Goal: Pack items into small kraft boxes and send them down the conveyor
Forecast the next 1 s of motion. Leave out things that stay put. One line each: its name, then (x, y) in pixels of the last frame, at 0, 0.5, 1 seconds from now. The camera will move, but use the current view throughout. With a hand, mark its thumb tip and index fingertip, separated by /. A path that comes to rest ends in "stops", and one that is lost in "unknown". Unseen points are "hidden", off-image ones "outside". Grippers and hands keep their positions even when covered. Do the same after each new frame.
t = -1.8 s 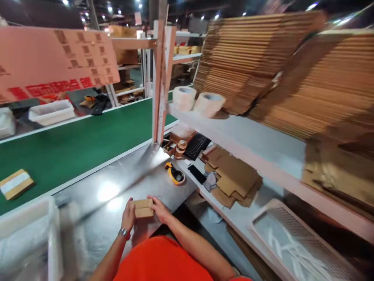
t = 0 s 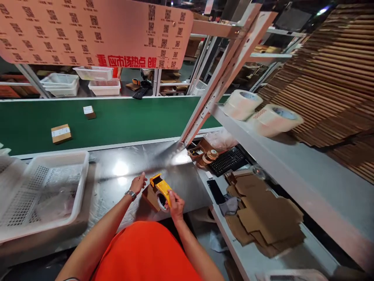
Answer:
yellow tape dispenser: (162, 192) (156, 191) (162, 203)
left hand: (146, 172)/(148, 182) (149, 181)/(144, 189) (142, 182)/(140, 191)
right hand: (171, 192)/(165, 192) (161, 199)/(159, 195) (166, 214)/(164, 207)

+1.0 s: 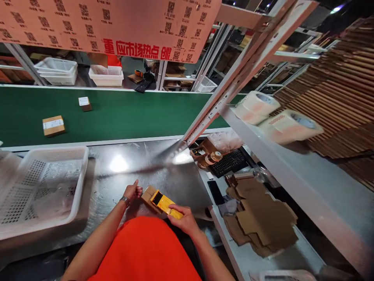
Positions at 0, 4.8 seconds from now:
yellow tape dispenser: (165, 205) (183, 182)
pink item in plastic packet: (53, 204) (147, 179)
left hand: (144, 181)/(141, 190) (118, 178)/(118, 180)
right hand: (168, 216)/(167, 208) (158, 176)/(158, 177)

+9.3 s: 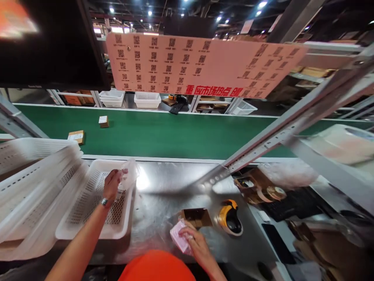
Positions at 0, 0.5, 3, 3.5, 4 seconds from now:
pink item in plastic packet: (182, 236) (219, 226) (207, 215) (196, 216) (191, 217)
clear bubble wrap bag: (127, 175) (208, 218) (205, 213) (199, 223) (208, 237)
left hand: (121, 171)/(123, 175) (205, 223)/(201, 226) (217, 248)/(223, 246) (214, 258)/(221, 256) (198, 225)/(192, 219)
right hand: (184, 233)/(178, 233) (233, 234)/(230, 213) unknown

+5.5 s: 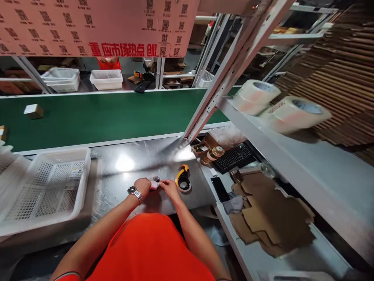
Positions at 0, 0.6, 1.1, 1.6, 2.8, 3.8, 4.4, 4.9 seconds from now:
small kraft cardboard box: (153, 190) (146, 193) (140, 202) (141, 200) (140, 200) (142, 198) (148, 194) (144, 195)
yellow tape dispenser: (183, 179) (183, 179) (183, 179) (183, 179) (183, 179) (183, 179) (162, 179) (147, 189)
pink item in plastic packet: (154, 184) hidden hidden (139, 198) (139, 198) hidden hidden hidden

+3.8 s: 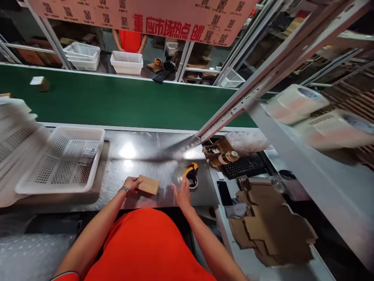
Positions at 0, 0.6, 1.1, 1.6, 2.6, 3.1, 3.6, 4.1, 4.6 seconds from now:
yellow tape dispenser: (190, 176) (172, 172) (157, 179) (158, 177) (161, 186) (159, 186) (173, 197) stops
left hand: (144, 179)/(142, 181) (151, 177)/(149, 177) (150, 176)/(149, 179) (147, 169)/(146, 176) (146, 171)/(144, 176) (147, 172)/(146, 176) (149, 175)/(146, 176) (159, 192)/(169, 180) (150, 195)/(156, 182)
right hand: (172, 185)/(181, 175) (177, 174)/(174, 167) (165, 176)/(160, 177) (166, 178)/(161, 178) (162, 194)/(161, 186) (162, 194)/(161, 186) (178, 207)/(175, 197) (179, 207)/(177, 197) (182, 208)/(176, 196)

